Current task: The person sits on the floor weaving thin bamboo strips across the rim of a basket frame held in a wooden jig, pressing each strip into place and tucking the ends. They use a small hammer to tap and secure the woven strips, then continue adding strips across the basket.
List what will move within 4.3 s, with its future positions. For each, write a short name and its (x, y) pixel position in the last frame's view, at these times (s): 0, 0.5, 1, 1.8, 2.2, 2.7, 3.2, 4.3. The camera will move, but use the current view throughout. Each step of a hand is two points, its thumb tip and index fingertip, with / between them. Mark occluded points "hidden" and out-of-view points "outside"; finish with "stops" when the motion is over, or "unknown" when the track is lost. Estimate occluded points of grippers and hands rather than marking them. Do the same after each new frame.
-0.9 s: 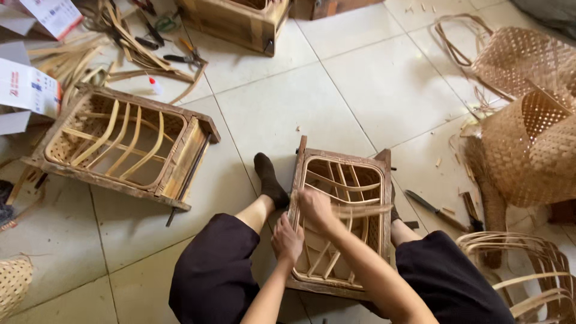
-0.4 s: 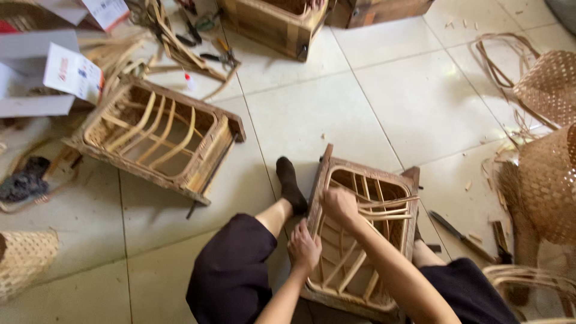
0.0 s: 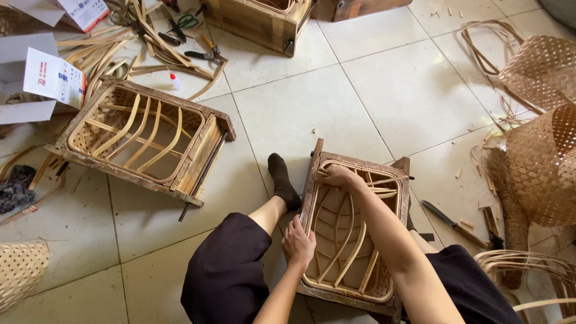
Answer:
bunch of curved bamboo strips: (371, 184) (413, 219) (410, 223) (383, 208) (365, 193) hidden hidden (387, 220)
left hand: (309, 229)/(296, 214) (309, 230)/(296, 215) (309, 230)/(295, 214) (305, 215)/(299, 208) (309, 212)/(296, 201) (301, 198)/(289, 190) (295, 195)/(285, 190) (351, 207)/(331, 186)
right hand: (310, 180)/(321, 185) (365, 179)/(369, 181) (363, 181)/(369, 181) (347, 176)/(349, 172) (345, 167)/(352, 164) (265, 195)/(272, 192) (255, 190)/(261, 185) (358, 176)/(363, 164)

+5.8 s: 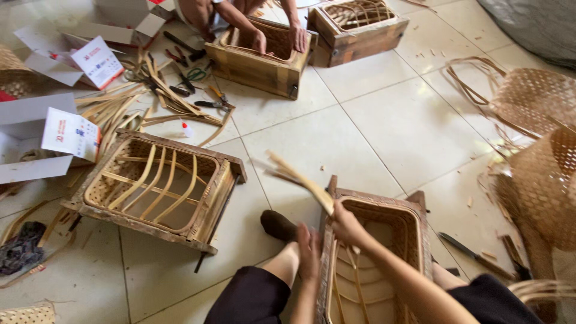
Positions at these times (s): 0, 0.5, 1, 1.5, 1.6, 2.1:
bunch of curved bamboo strips: (313, 191) (244, 129) (255, 127) stops
long thin bamboo strips: (356, 281) (356, 275) (356, 271) (331, 272) (330, 273) (420, 220)
left hand: (319, 234)/(305, 225) (346, 273)/(318, 244) (331, 283)/(311, 256) (322, 277)/(304, 253) (320, 277)/(303, 253) (312, 273)/(295, 249)
right hand: (330, 218)/(331, 207) (257, 150)/(272, 133) (350, 259)/(351, 263) (323, 260)/(329, 261) (323, 260)/(328, 260) (404, 249)/(405, 248)

